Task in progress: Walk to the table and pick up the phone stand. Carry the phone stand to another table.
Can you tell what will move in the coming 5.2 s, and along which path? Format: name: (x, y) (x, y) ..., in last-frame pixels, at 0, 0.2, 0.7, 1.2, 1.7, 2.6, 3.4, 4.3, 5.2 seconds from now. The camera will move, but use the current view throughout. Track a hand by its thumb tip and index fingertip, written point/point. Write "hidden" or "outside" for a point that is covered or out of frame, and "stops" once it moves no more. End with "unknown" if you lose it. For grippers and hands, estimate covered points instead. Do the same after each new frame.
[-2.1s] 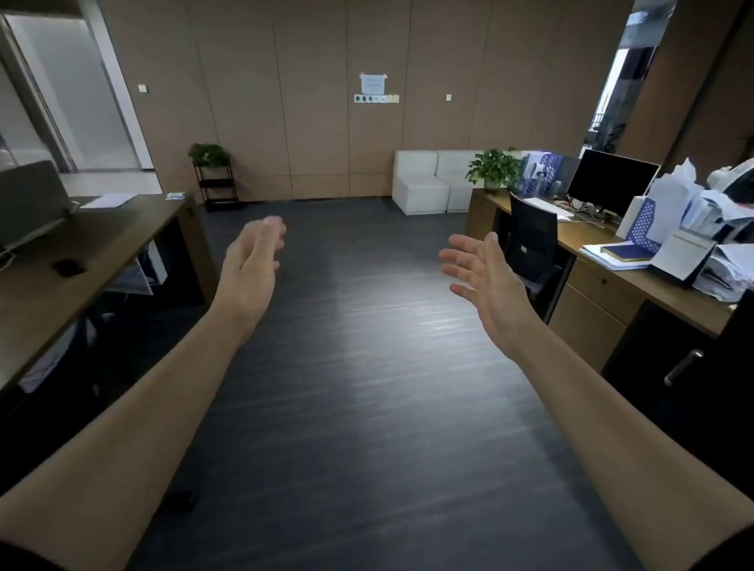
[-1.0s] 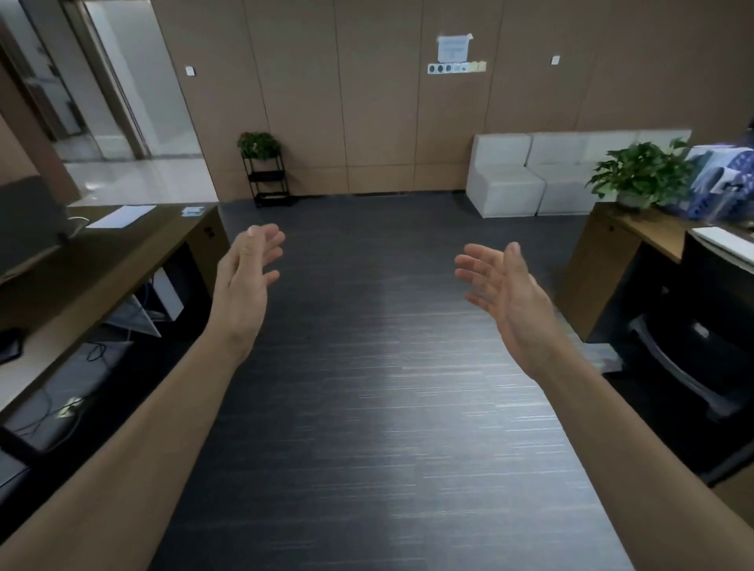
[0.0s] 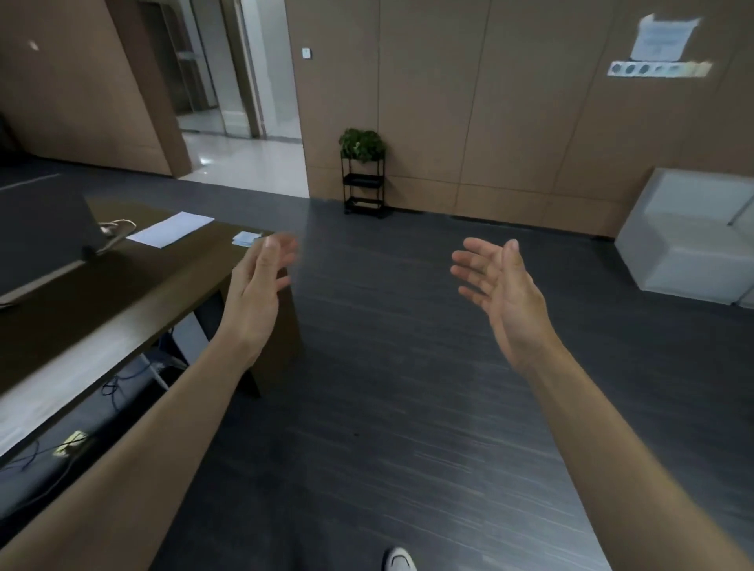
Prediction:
light blue folding phone stand: (245, 239) (245, 239) (245, 239) (245, 239) (245, 239) (209, 210) (306, 202) (687, 229) outside
left hand: (270, 238)/(294, 233) (275, 182)/(290, 187) (222, 165)/(233, 168) (208, 168)/(213, 179) (230, 219)/(230, 227) (200, 211)/(196, 211) (316, 200)/(312, 197) (699, 209)/(704, 210) outside
right hand: (512, 239)/(463, 242) (449, 169)/(417, 182) (329, 153)/(315, 167) (264, 159)/(257, 165) (246, 215)/(247, 219) (208, 204)/(208, 205) (300, 191)/(301, 190) (697, 216)/(695, 218) outside

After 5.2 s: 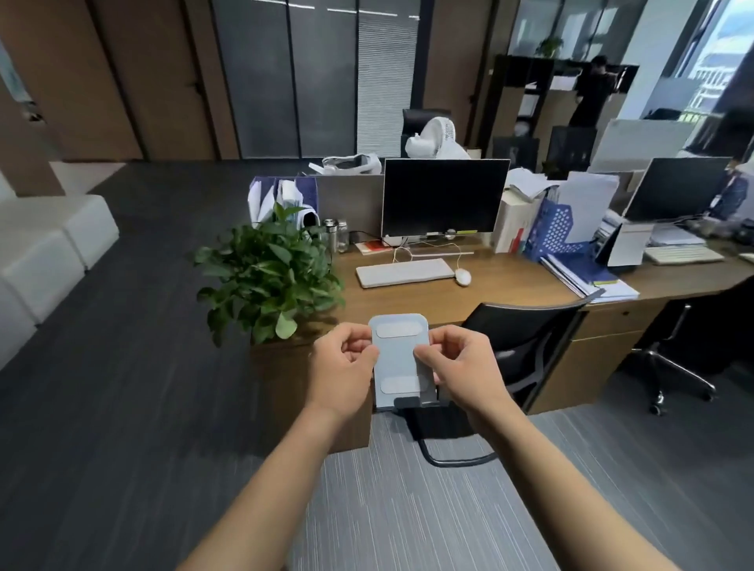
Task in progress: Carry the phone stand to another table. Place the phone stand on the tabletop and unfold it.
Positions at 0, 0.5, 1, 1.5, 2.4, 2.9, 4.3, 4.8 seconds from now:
light blue folding phone stand: (402, 360) (393, 243) (382, 223) (368, 240) (373, 252) (369, 249) (371, 243) (374, 233)
left hand: (373, 351)/(378, 339) (375, 241)/(378, 234) (370, 223)/(373, 214) (357, 242)/(360, 238) (362, 254)/(366, 252) (367, 259)/(365, 248) (373, 261)/(367, 252) (373, 258)/(359, 244)
right hand: (417, 349)/(418, 352) (402, 237)/(405, 244) (389, 223)/(389, 224) (374, 240)/(375, 242) (377, 253)/(378, 255) (373, 259)/(366, 245) (376, 249)/(370, 231) (383, 231)/(384, 232)

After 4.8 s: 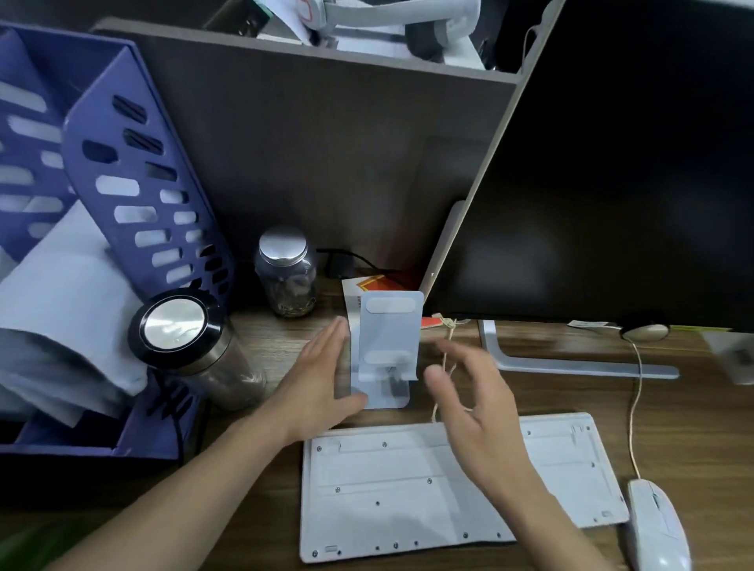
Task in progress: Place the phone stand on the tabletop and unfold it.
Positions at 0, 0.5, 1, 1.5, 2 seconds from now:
left hand: (371, 397)/(345, 312) (367, 322)/(350, 312) (369, 320)/(359, 308) (369, 322)/(359, 312) (349, 314)/(346, 310)
right hand: (426, 363)/(428, 340) (450, 303)/(384, 324) (439, 310)/(376, 323) (434, 314)/(379, 329) (441, 312)/(389, 334)

